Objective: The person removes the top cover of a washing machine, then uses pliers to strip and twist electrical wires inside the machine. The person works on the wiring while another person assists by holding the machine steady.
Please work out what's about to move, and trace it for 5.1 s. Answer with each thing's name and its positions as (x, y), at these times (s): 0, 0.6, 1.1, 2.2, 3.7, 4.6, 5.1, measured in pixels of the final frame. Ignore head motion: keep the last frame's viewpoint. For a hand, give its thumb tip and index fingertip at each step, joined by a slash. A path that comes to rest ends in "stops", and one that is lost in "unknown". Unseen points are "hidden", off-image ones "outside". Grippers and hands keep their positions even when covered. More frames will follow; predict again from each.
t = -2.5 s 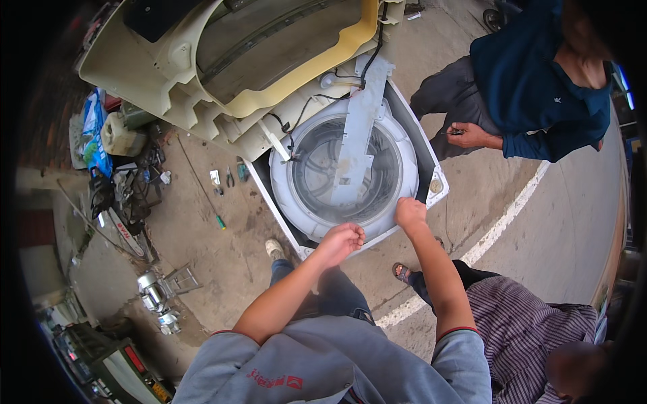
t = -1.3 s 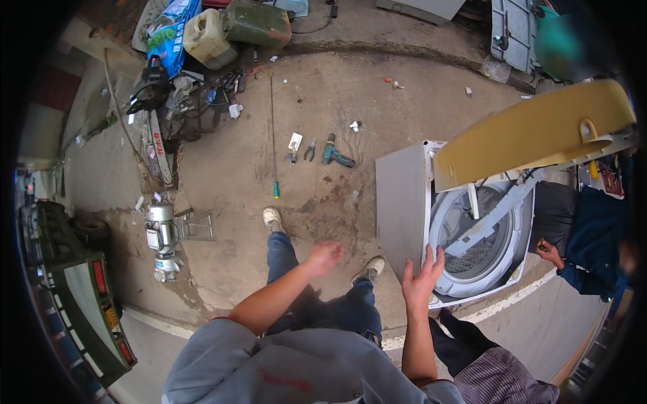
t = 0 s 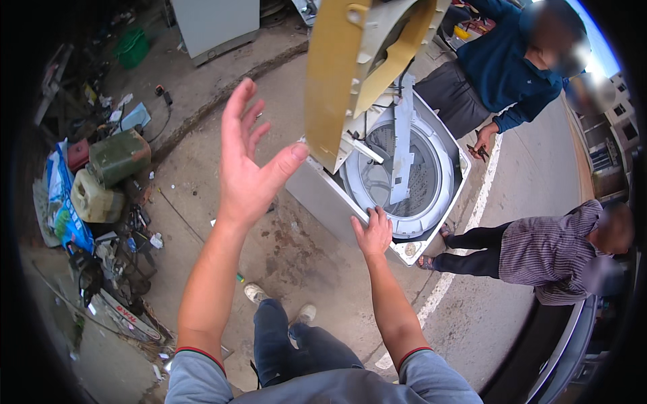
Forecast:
white top-loading washing machine: (382, 177) (389, 169) (381, 162) (344, 190) (366, 170) (404, 146) (402, 155)
left hand: (307, 149)/(242, 84) (324, 52)/(271, 12) (348, 8)/outside (250, 279)/(245, 264) (323, 230)/(312, 235) (324, 241)/(329, 240) (328, 225)/(334, 226)
right hand: (354, 220)/(371, 209) (342, 221)/(355, 219) (347, 216)/(364, 210) (368, 192)/(396, 184) (449, 112)/(467, 107) (415, 118)/(435, 107) (410, 129)/(427, 119)

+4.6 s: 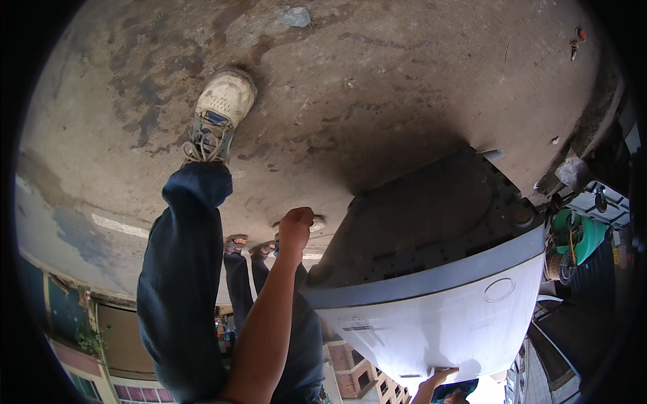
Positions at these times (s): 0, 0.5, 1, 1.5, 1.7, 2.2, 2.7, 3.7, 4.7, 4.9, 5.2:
white top-loading washing machine: (435, 278) (430, 277) (491, 235) (451, 269) stops
black plastic base cover panel: (420, 214) (426, 213) (432, 204) (422, 213) (408, 214) (413, 215) (420, 222) (422, 220) (457, 211) (465, 213) (466, 210)
left hand: (312, 212)/(313, 213) (354, 230)/(347, 227) (461, 243)/(444, 221) (386, 250)/(375, 236) (350, 238)/(337, 245) (346, 243)/(347, 241) (353, 254)/(355, 250) (358, 253)/(351, 253) (393, 246)/(389, 246) (401, 250)/(396, 245) (387, 241)/(380, 233)
right hand: (470, 381)/(469, 381) (466, 372)/(465, 374) (510, 346)/(519, 343) (474, 192)/(474, 191) (468, 188)/(469, 184) (480, 189)/(480, 185) (485, 202)/(485, 197) (476, 198)/(482, 189) (517, 189)/(519, 184) (526, 189)/(532, 184) (523, 191)/(529, 184)

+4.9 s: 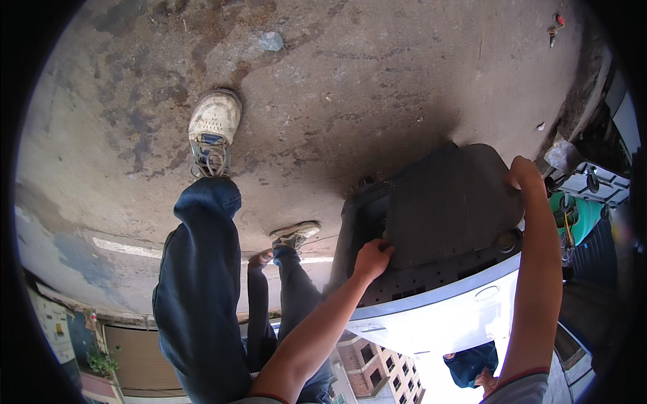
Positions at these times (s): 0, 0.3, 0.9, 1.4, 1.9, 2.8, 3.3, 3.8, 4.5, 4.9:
black plastic base cover panel: (452, 207) (452, 204) (453, 211) (452, 206) (425, 216) (420, 220) (426, 213) (455, 194) (438, 204) (427, 212)
small round black rubber foot: (366, 182) (366, 182) (363, 176) (334, 173) stops
left hand: (393, 247)/(388, 243) (378, 239)/(371, 232) (350, 182)/(355, 171) (383, 202)/(380, 214) (363, 220)/(351, 222) (364, 238)/(356, 226) (379, 267)/(367, 234) (406, 252)/(391, 221) (386, 269)/(372, 231) (373, 274)/(359, 239)
right hand: (512, 178)/(517, 172) (508, 181)/(514, 173) (518, 172)/(519, 166) (517, 175)/(521, 175) (488, 190)/(490, 189) (479, 200)/(478, 185) (488, 189)/(481, 180) (514, 170)/(508, 156) (494, 184)/(485, 172) (484, 193)/(476, 181)

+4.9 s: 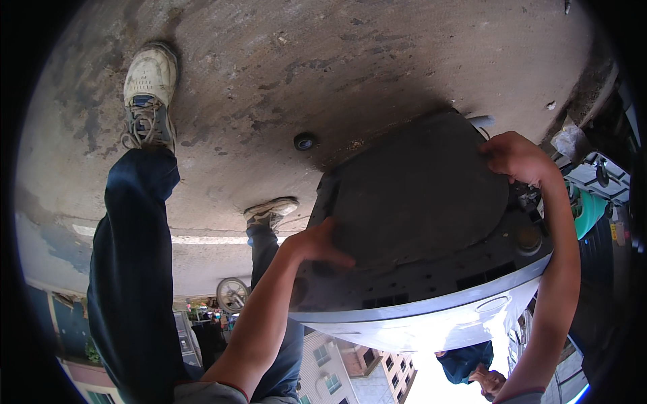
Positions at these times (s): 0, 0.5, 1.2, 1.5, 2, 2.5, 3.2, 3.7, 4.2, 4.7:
black plastic base cover panel: (420, 192) (412, 194) (409, 201) (411, 197) (410, 201) (414, 202) (433, 201) (469, 180) (438, 200) (445, 199)
left hand: (349, 268)/(335, 222) (349, 250)/(332, 222) (338, 222)/(326, 217) (341, 217)/(327, 211) (345, 223)/(331, 215) (343, 236)/(316, 220) (354, 250)/(351, 227) (435, 281)/(423, 256) (356, 231)/(346, 219) (363, 231)/(351, 223)
right hand: (495, 171)/(485, 156) (491, 176)/(481, 160) (501, 166)/(490, 157) (497, 165)/(486, 157) (493, 170)/(483, 161) (492, 167)/(481, 158) (520, 140)/(507, 135) (555, 183)/(561, 146) (505, 162)/(499, 148) (508, 155)/(508, 142)

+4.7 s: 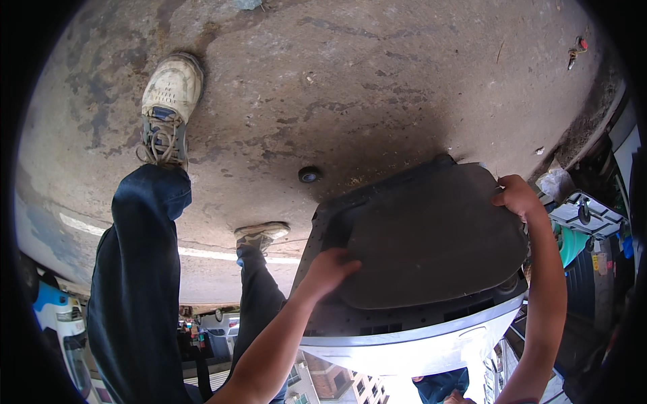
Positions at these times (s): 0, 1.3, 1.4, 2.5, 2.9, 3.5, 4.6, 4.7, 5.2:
black plastic base cover panel: (435, 239) (412, 239) (412, 240) (490, 212) (487, 205) (489, 215) (474, 220) (476, 221) (487, 215)
left hand: (358, 264)/(345, 255) (344, 264)/(333, 253) (344, 265)/(333, 254) (429, 255)/(412, 236) (432, 256)/(411, 233) (436, 238)/(417, 217) (428, 261)/(413, 222) (433, 272)/(420, 227) (445, 284)/(435, 225)
right hand: (494, 203)/(496, 190) (482, 263)/(488, 216) (482, 263)/(489, 216) (567, 207)/(563, 182) (565, 202)/(560, 175) (563, 211)/(561, 189) (544, 215)/(541, 193) (548, 211)/(544, 190) (559, 205)/(555, 185)

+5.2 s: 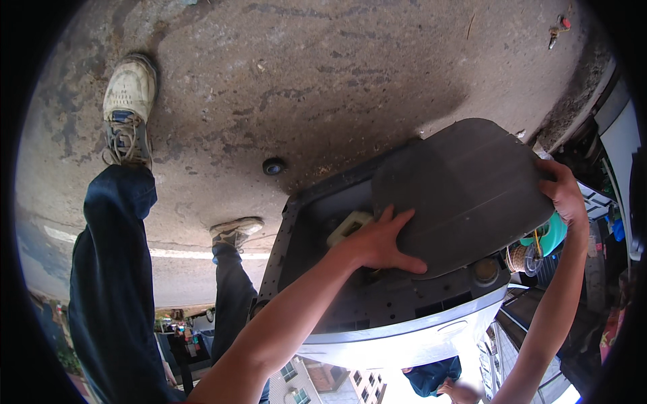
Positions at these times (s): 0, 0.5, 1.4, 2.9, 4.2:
black plastic base cover panel: (462, 199) (454, 201) (436, 211) (399, 220) (372, 227)
left hand: (419, 274)/(407, 211) (410, 278)/(401, 215) (374, 284)/(375, 222) (336, 288)/(338, 235) (320, 287)/(316, 241)
right hand: (542, 187)/(537, 166) (537, 186)/(531, 167) (511, 205)/(507, 189) (479, 193)/(480, 191) (456, 203)/(457, 210)

